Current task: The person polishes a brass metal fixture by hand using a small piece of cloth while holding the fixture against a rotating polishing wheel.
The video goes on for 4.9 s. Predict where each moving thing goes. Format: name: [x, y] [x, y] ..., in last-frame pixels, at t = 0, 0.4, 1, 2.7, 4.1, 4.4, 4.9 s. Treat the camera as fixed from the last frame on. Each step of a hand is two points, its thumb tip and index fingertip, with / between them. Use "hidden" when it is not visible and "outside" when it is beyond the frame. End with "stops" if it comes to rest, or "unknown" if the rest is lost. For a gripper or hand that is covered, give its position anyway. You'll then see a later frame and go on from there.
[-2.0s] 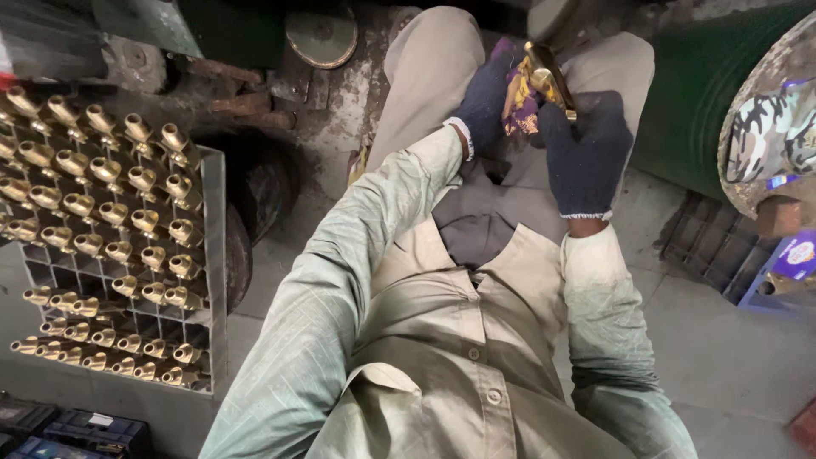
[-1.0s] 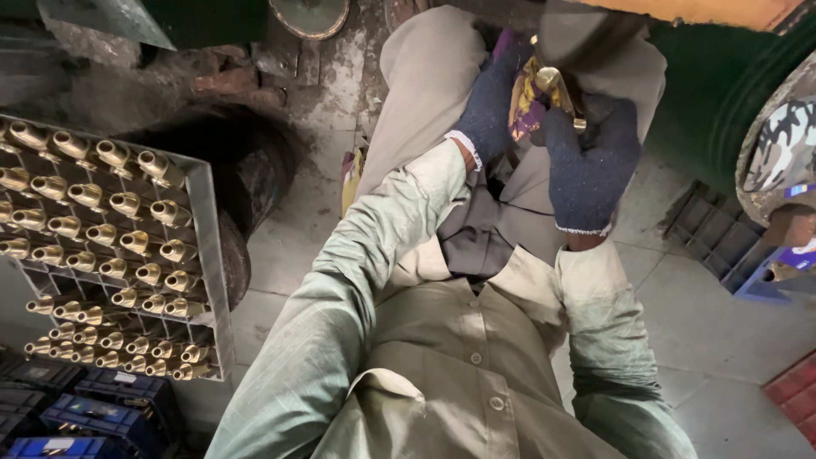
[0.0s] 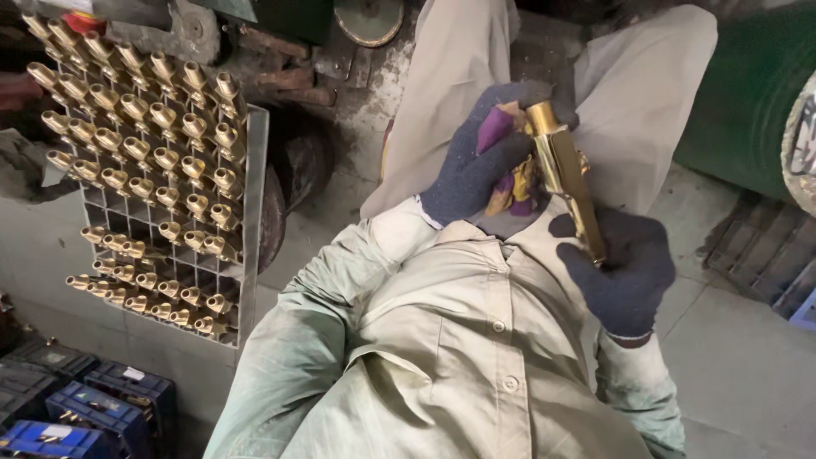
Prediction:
brass faucet fixture: [564, 176] [568, 197] [563, 197] [555, 195] [512, 193] [526, 191] [576, 158]
purple and yellow cloth: [513, 166] [519, 175] [529, 159] [525, 156] [488, 161] [501, 167] [547, 134]
left hand: [519, 149]/[531, 100] [535, 157]/[561, 111] [556, 125]/[571, 105] [551, 123]/[550, 119] [506, 123]/[518, 114] [518, 123]/[526, 113] [577, 98]/[580, 79]
right hand: [563, 247]/[575, 216] [537, 273]/[556, 238] [517, 275]/[538, 239] outside outside outside [534, 249]/[577, 207]

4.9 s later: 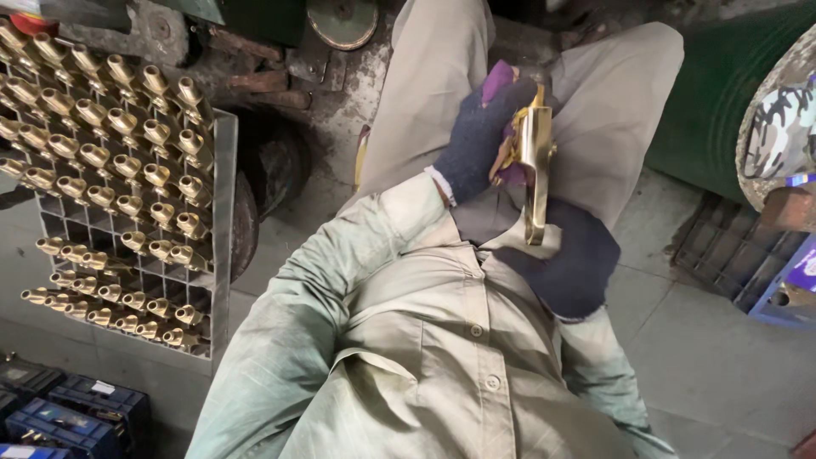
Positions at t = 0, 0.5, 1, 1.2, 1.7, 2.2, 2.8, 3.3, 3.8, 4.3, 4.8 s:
brass faucet fixture: [535, 163] [549, 96] [556, 63] [551, 60] [555, 68] [548, 50] [550, 206] [550, 215] [545, 190] [564, 60] [560, 44]
purple and yellow cloth: [507, 140] [520, 102] [536, 73] [532, 70] [536, 79] [532, 63] [512, 177] [513, 186] [508, 165] [534, 75] [533, 71]
left hand: [534, 106]/[536, 87] [522, 52]/[541, 50] [527, 8]/[551, 32] [525, 14]/[560, 36] [530, 33]/[547, 44] [523, 3]/[551, 33] [535, 140]/[552, 122] [539, 148]/[561, 129] [523, 126]/[543, 115] [535, 14]/[555, 23] [527, 2]/[555, 18]
right hand: [498, 252]/[536, 210] [536, 129]/[559, 137] [555, 67]/[574, 77] [553, 64]/[569, 76] [549, 61]/[571, 56] [549, 50]/[569, 58] [521, 252]/[544, 234] [504, 265]/[537, 253] [512, 240]/[542, 229] [555, 72]/[564, 90] [558, 37]/[577, 55]

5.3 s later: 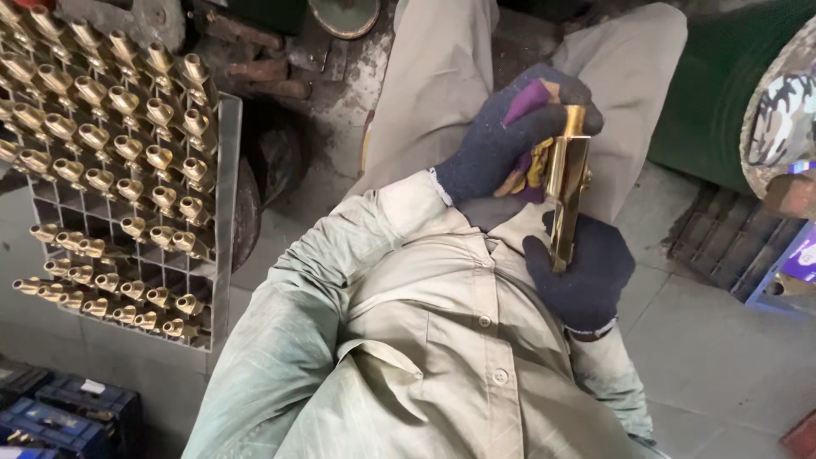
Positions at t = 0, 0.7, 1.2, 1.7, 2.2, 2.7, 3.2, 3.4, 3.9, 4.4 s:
brass faucet fixture: [567, 185] [571, 195] [572, 195] [574, 193] [570, 196] [569, 196] [568, 197] [602, 147] [549, 137] [558, 127]
purple and yellow cloth: [532, 153] [534, 162] [535, 157] [539, 155] [541, 154] [535, 153] [540, 154] [511, 128] [514, 66] [510, 121]
left hand: [561, 116]/[574, 102] [565, 151]/[590, 127] [570, 127]/[584, 108] [574, 131]/[586, 104] [582, 138]/[599, 108] [583, 131]/[591, 116] [567, 142]/[578, 129] [502, 66]/[546, 76] [554, 63]/[505, 22] [482, 70]/[508, 78]
right hand: [528, 240]/[548, 222] [524, 252]/[546, 231] [528, 258]/[539, 235] [544, 266]/[527, 239] [537, 274]/[518, 246] [538, 274]/[523, 240] [541, 244]/[524, 212] [560, 199]/[575, 172] [528, 165]/[562, 128] [540, 178]/[551, 144]

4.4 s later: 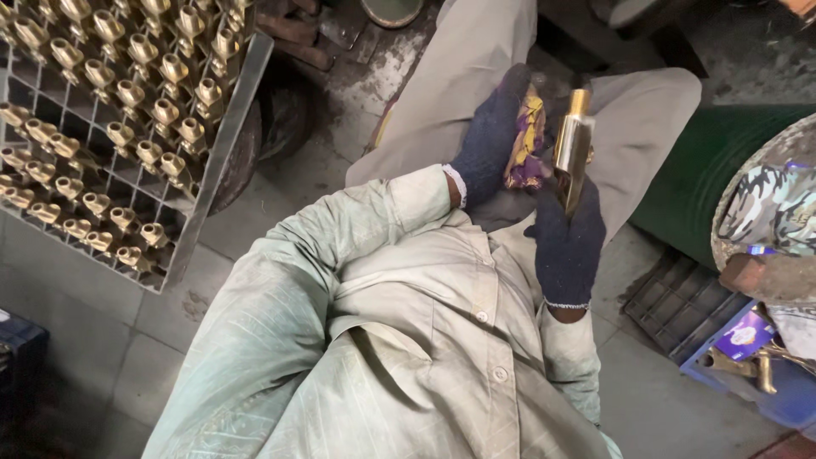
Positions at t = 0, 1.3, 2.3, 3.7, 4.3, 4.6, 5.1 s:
brass faucet fixture: [573, 150] [570, 166] [598, 171] [562, 185] [564, 197] [561, 196] [536, 191]
purple and yellow cloth: [527, 138] [521, 151] [554, 169] [498, 157] [480, 171] [475, 175] [457, 172]
left hand: [514, 82]/[535, 98] [512, 91]/[537, 111] [593, 149]/[587, 156] [535, 116]/[529, 130] [501, 154]/[524, 143] [495, 161]/[519, 144] [486, 153]/[486, 154]
right hand: [544, 194]/[561, 166] [557, 209]/[543, 194] [596, 227]/[566, 198] [603, 229]/[591, 196] [675, 256]/[587, 204] [633, 240]/[591, 204] [567, 233]/[573, 198]

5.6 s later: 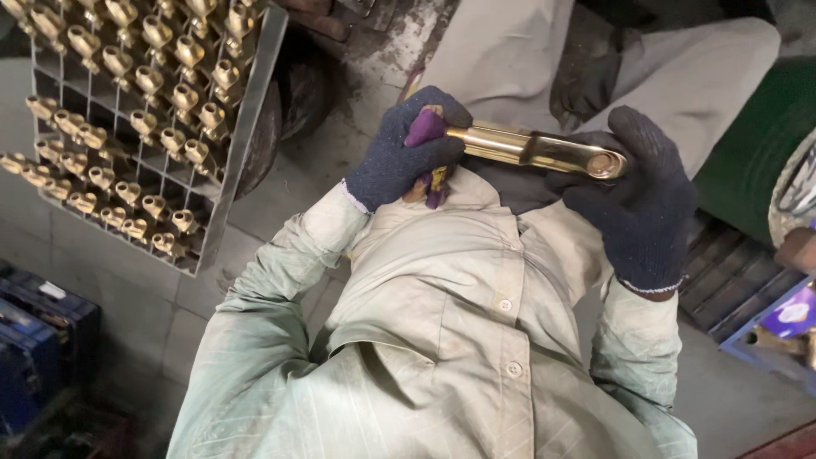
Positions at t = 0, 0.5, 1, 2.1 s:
brass faucet fixture: [533, 150] [544, 135] [570, 83] [458, 112]
purple and yellow cloth: [430, 153] [434, 169] [512, 155] [413, 152]
left hand: [456, 152]/[460, 125] [450, 132]/[463, 115] [501, 102]/[513, 67] [386, 89]/[410, 92]
right hand: [562, 190]/[623, 121] [542, 171]/[588, 107] [474, 112]/[505, 43] [494, 178]/[495, 93]

